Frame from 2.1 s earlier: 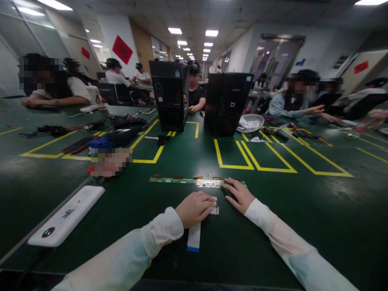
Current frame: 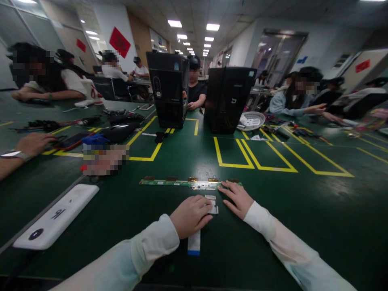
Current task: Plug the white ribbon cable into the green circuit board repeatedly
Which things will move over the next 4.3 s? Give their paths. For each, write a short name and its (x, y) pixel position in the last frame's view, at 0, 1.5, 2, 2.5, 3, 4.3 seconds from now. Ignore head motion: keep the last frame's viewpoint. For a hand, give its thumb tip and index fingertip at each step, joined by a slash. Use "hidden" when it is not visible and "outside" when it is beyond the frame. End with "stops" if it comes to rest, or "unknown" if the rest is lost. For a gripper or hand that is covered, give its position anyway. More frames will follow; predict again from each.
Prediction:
long green circuit board: (190, 184) (190, 185) (190, 185) (191, 185) (191, 185) (268, 191)
white ribbon cable: (195, 231) (198, 226) (197, 225) (198, 215) (198, 215) (279, 220)
left hand: (211, 218)/(214, 209) (214, 215)/(215, 198) (213, 211)/(216, 198) (164, 226)/(169, 207) (159, 216)/(159, 200) (159, 216)/(159, 201)
right hand: (225, 200)/(218, 189) (222, 203)/(215, 190) (221, 202)/(215, 189) (221, 202)/(215, 189) (211, 212)/(204, 197) (292, 220)/(281, 206)

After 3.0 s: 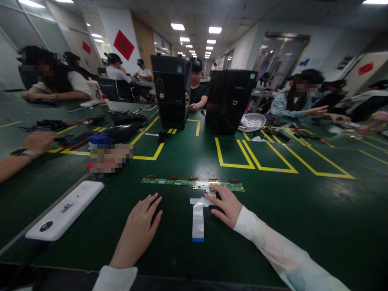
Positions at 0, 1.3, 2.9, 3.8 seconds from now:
long green circuit board: (193, 184) (268, 190) (323, 189) (322, 186)
white ribbon cable: (199, 213) (279, 219) (299, 183) (284, 184)
right hand: (212, 210)/(205, 196) (292, 219)/(281, 206) (309, 190)/(317, 193) (294, 187)/(295, 185)

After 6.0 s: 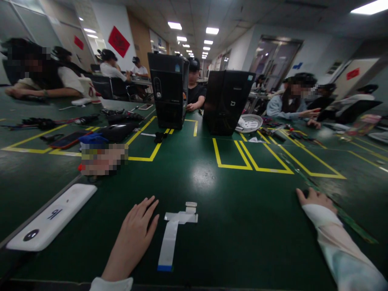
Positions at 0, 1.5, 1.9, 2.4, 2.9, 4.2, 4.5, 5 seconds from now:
long green circuit board: (318, 189) hidden (248, 188) (201, 182) (179, 183) (183, 182) stops
white ribbon cable: (173, 229) (173, 229) (173, 229) (173, 229) (173, 229) (191, 223) (191, 222) (191, 216)
left hand: (158, 217)/(158, 201) (158, 216)/(157, 200) (158, 217)/(158, 200) (158, 216)/(158, 200) (158, 217)/(158, 200) (205, 212)/(210, 207) (204, 215)/(209, 206) (204, 214)/(206, 199)

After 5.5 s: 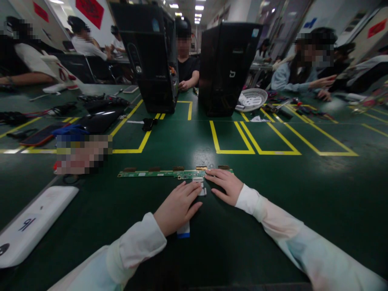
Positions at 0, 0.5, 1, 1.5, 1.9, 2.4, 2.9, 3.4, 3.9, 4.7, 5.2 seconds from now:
long green circuit board: (176, 174) (176, 174) (176, 174) (176, 173) (176, 173) (176, 174) (180, 176) (179, 176) (177, 176) (178, 178) (208, 188)
white ribbon cable: (186, 209) (184, 210) (183, 210) (186, 207) (186, 207) (185, 208) (183, 202) (183, 202) (183, 202) (185, 203) (219, 218)
left hand: (201, 204)/(204, 188) (197, 199)/(204, 189) (196, 196)/(203, 188) (204, 211)/(206, 192) (204, 210)/(206, 189) (204, 208)/(206, 188) (178, 181)/(179, 176) (129, 227)/(125, 206) (128, 213)/(124, 198) stops
right hand: (213, 190)/(204, 177) (213, 191)/(204, 177) (213, 190)/(204, 178) (212, 191)/(204, 177) (213, 191)/(204, 177) (212, 192)/(204, 177) (212, 190)/(205, 177) (211, 190)/(204, 176) (209, 190)/(202, 179) (204, 197)/(196, 183) (239, 211)/(227, 195)

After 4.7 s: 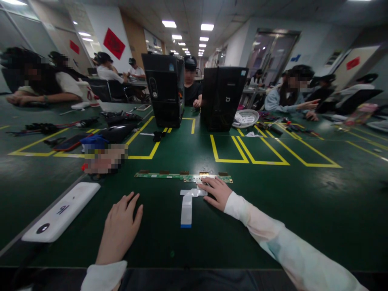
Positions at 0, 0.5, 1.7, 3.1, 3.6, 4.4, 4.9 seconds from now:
long green circuit board: (184, 177) (208, 185) (305, 192) (303, 174) stops
white ribbon cable: (188, 201) (217, 215) (287, 195) (283, 173) (238, 177) (174, 210) (173, 210)
right hand: (205, 198)/(198, 186) (235, 210)/(225, 197) (304, 208)/(307, 199) (289, 174)/(294, 176) (248, 179)/(244, 172) (188, 208)/(182, 194) (205, 191)/(204, 174)

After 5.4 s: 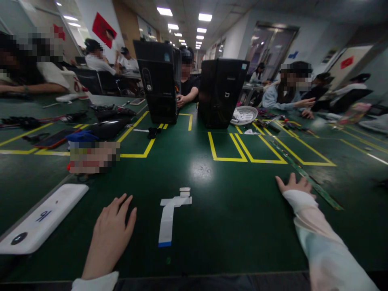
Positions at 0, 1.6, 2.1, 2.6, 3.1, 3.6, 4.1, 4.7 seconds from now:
long green circuit board: (304, 174) (295, 174) (287, 173) (226, 166) (191, 164) (189, 164) (172, 176) (176, 176)
left hand: (134, 210)/(130, 197) (136, 210)/(129, 197) (135, 210)/(130, 197) (136, 210)/(130, 197) (135, 210)/(130, 197) (136, 210)/(130, 197) (144, 211)/(143, 196) (190, 205)/(196, 195)
right hand: (277, 175)/(292, 174) (327, 181)/(329, 183) (321, 179)/(327, 182) (259, 174)/(260, 167) (223, 178)/(224, 168) (208, 178)/(208, 169) (201, 191)/(197, 178) (204, 189)/(200, 178)

